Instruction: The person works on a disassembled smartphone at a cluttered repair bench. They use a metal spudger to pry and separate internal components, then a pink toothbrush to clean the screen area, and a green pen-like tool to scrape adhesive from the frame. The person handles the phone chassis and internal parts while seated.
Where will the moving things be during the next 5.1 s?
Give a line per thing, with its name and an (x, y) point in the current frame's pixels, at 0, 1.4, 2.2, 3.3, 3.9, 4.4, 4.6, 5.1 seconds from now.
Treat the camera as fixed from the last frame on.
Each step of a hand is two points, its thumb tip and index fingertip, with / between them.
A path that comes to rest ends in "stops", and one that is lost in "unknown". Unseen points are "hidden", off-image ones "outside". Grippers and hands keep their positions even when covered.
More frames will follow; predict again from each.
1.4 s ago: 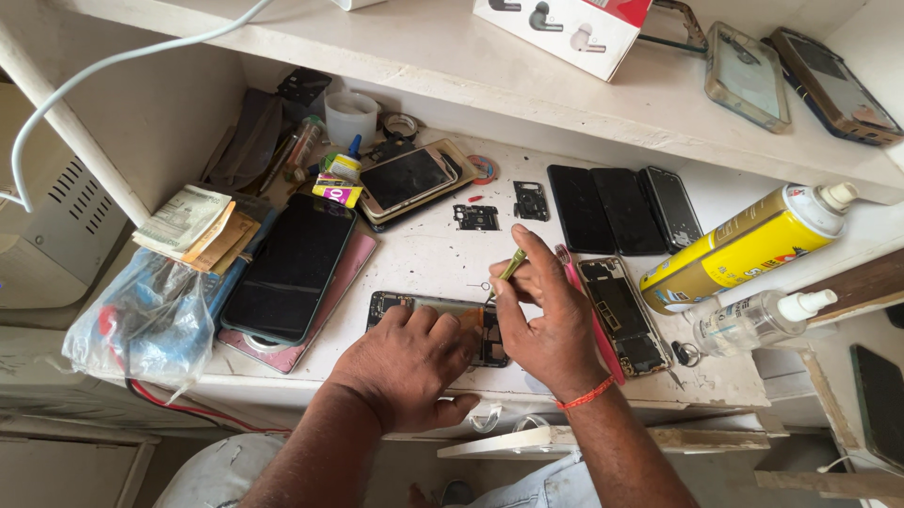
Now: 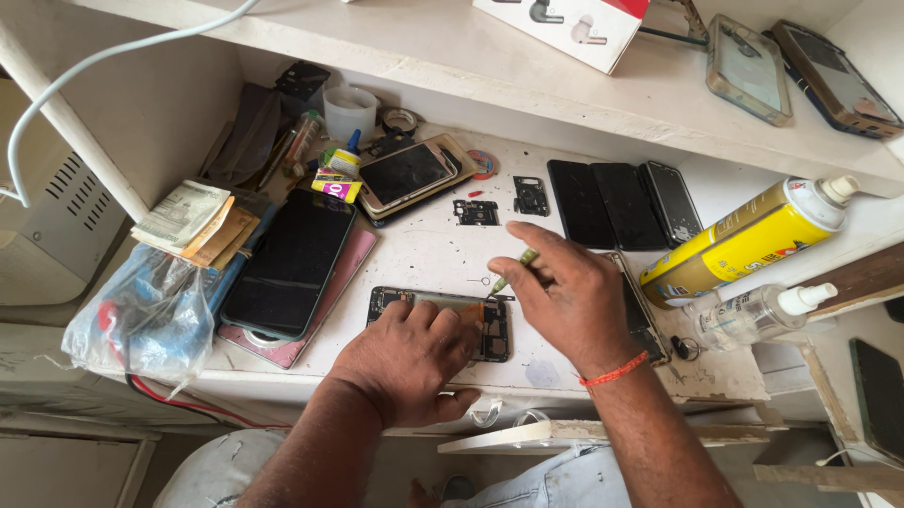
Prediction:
green pen-like screwdriver: (513, 272) (516, 277) (540, 275) (538, 292) stops
black motherboard cover plate: (476, 212) (476, 212) (476, 212) (484, 214) (497, 226) (505, 227) (500, 245) (494, 254)
right hand: (496, 265)/(511, 226) (495, 285)/(511, 268) (537, 302)/(534, 289) (498, 236)/(509, 207) (516, 238)/(524, 231) (536, 236)/(535, 223) (528, 253)/(527, 242) (528, 273)/(529, 268)

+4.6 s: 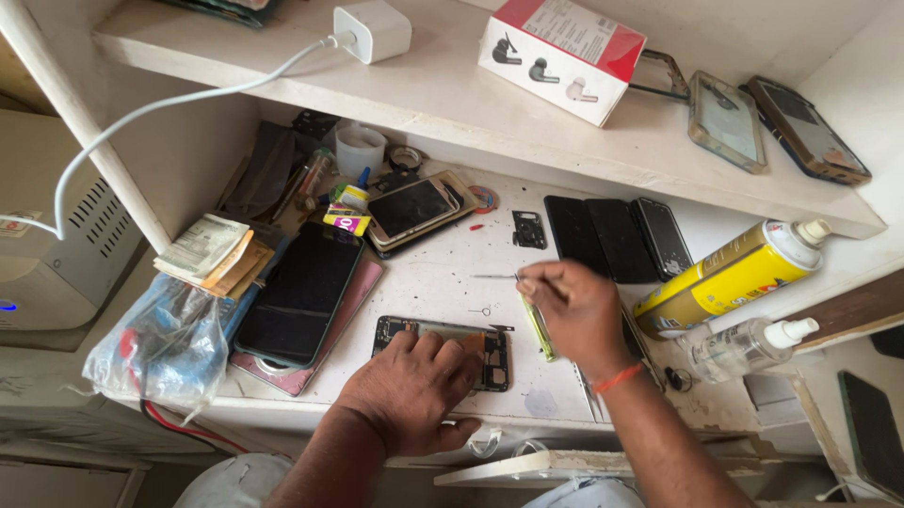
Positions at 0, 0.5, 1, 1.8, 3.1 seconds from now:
black motherboard cover plate: (499, 277) (494, 286) (506, 287) (437, 330) (392, 346)
left hand: (471, 428)/(467, 362) (473, 427)/(464, 366) (469, 427)/(460, 370) (328, 351)/(338, 330) (351, 353)/(349, 315)
right hand: (525, 283)/(525, 273) (526, 304)/(527, 299) (542, 301)/(544, 295) (435, 303)/(435, 293) (394, 377)/(393, 321)

